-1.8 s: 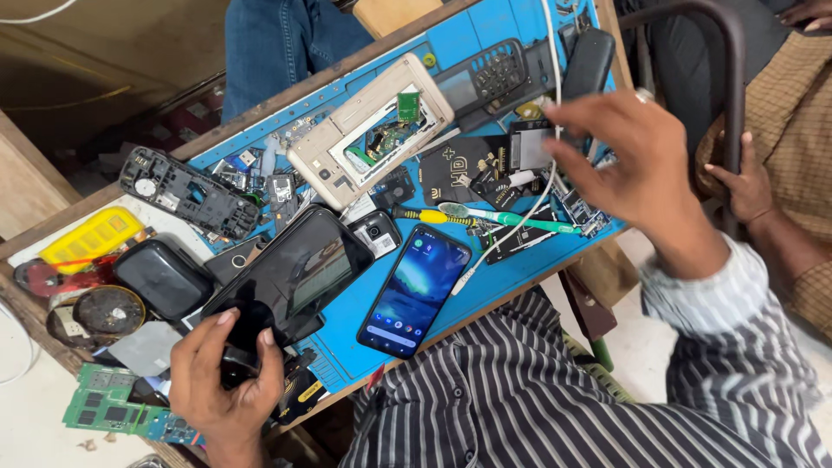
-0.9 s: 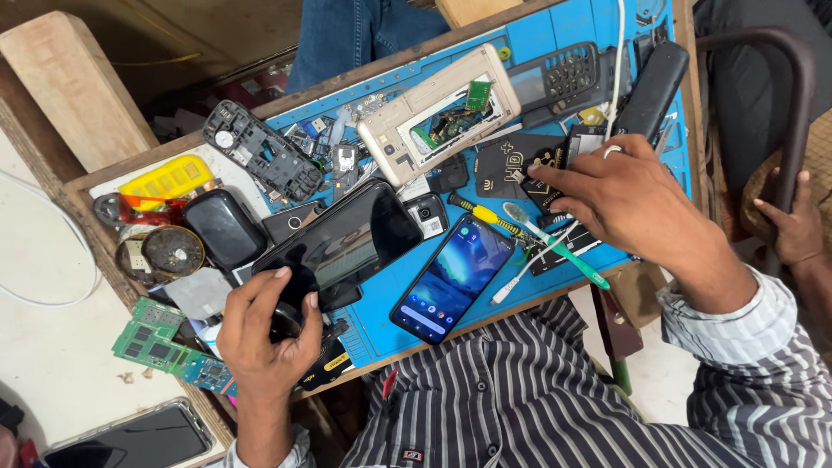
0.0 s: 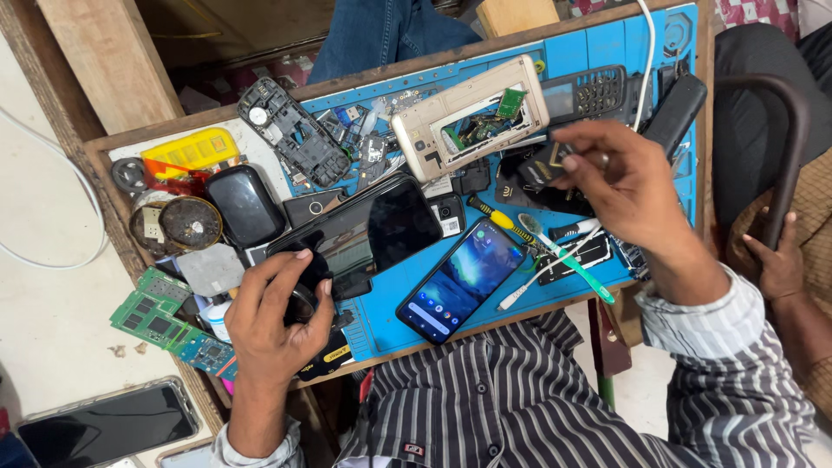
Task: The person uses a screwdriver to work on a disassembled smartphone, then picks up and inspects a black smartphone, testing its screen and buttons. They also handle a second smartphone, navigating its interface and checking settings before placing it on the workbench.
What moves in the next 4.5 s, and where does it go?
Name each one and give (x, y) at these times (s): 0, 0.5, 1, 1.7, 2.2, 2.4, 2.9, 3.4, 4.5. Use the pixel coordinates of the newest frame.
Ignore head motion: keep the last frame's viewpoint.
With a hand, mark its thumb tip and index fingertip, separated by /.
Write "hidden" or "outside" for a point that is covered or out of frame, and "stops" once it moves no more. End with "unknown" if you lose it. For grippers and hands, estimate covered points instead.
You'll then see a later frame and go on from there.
black round smartwatch: (299, 306) (292, 302) (296, 303) (284, 303) (316, 295) (335, 301) (251, 346) (265, 314) (263, 309)
small black and gold battery: (547, 164) (528, 126) stops
black battery with grey label: (616, 166) (619, 171) (610, 184) (590, 169) (572, 155) (587, 173) stops
black phone back cover: (673, 117) (673, 117) (673, 117) (583, 122) (592, 70) (597, 46) (597, 46) (597, 46) hidden
blue L-shaped circuit board: (633, 257) (633, 257) (633, 257) (633, 257) (633, 257) (633, 257) (633, 257) (660, 265) (618, 179)
left hand: (324, 279)/(304, 254) (319, 273)/(301, 247) (320, 274)/(301, 246) (308, 275)/(287, 250) (338, 282)/(325, 254) (350, 287)/(338, 257) (273, 306)/(249, 291) (284, 284)/(265, 266) (283, 278)/(266, 265)
right hand: (570, 159)/(561, 132) (605, 177)/(635, 137) (599, 212)/(622, 158) (601, 135)/(627, 115) (555, 129)/(556, 109) (588, 164)/(598, 122) (607, 255)/(642, 185) (642, 265)/(665, 240) (618, 253)/(661, 200)

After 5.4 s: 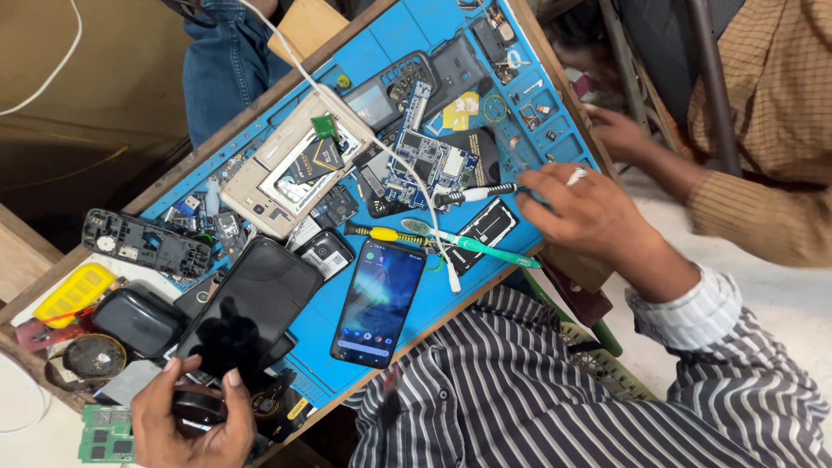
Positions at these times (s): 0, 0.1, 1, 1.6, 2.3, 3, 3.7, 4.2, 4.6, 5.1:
black round smartwatch: (198, 409) (204, 407) (224, 330) (231, 338) (241, 335) (239, 335) (247, 334) (250, 332) (241, 333) (217, 350)
blue-handled scissors: (524, 164) (517, 161) (519, 200) stops
small black plastic phone part: hidden hidden hidden hidden (504, 61) (507, 40) (517, 108) (519, 113) stops
left hand: (231, 367)/(179, 362) (233, 369)/(177, 362) (262, 316)/(212, 278) (276, 319)/(230, 281) (285, 319)/(238, 278) (281, 318)/(234, 278) (286, 317)/(240, 278) (288, 312)/(243, 273) (284, 318)/(235, 280) (263, 336)/(221, 297)
right hand: (534, 216)/(525, 200) (526, 218)/(515, 202) (559, 126)/(553, 116) (549, 131)/(550, 122) (518, 88)/(506, 58) (529, 32)/(510, 33) (531, 109)/(524, 87) (533, 106)/(532, 93) (545, 91)/(545, 82) (536, 137)/(537, 128)

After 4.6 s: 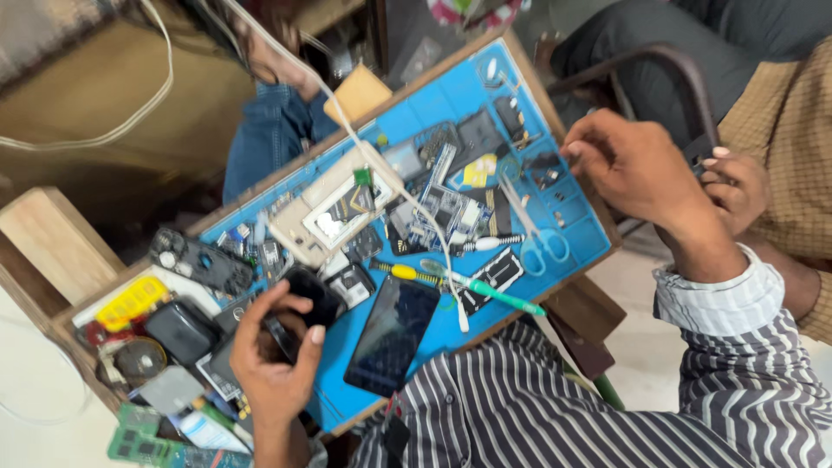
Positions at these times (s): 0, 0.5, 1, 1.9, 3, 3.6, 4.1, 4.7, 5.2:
black round smartwatch: (281, 338) (261, 350) (321, 381) (420, 370) (406, 377) (393, 389) (418, 384) (392, 387) (412, 386)
thin metal ejector pin: hidden (557, 187) (530, 235) (486, 301) (454, 324) (452, 321) (473, 328) (443, 389) (418, 385)
left hand: (320, 328)/(282, 288) (303, 341)/(270, 302) (362, 381)/(335, 328) (450, 367)/(436, 333) (435, 376)/(386, 338) (426, 388)/(374, 348) (434, 378)/(386, 343) (350, 378)/(373, 322) (382, 357)/(393, 321)
right hand: (574, 147)/(575, 140) (563, 186)/(564, 179) (540, 229)/(539, 214) (499, 289)/(497, 277) (468, 336)/(462, 330) (465, 330)/(452, 322) (481, 327)/(481, 327) (452, 379)/(446, 375) (430, 376)/(424, 370)

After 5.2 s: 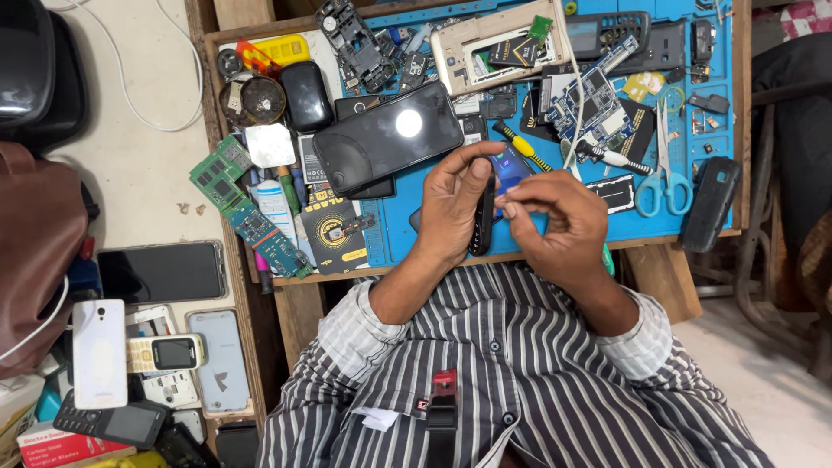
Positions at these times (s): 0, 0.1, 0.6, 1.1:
black round smartwatch: (484, 211) (485, 211) (483, 192) (491, 188)
thin metal ejector pin: (498, 204) (499, 202) (505, 202) (520, 202)
left hand: (482, 163)/(499, 149) (486, 165)/(503, 149) (507, 179)/(502, 146) (523, 170)/(524, 146)
right hand: (511, 203)/(515, 191) (510, 202)/(524, 189) (510, 208)/(538, 204) (527, 207)/(555, 198)

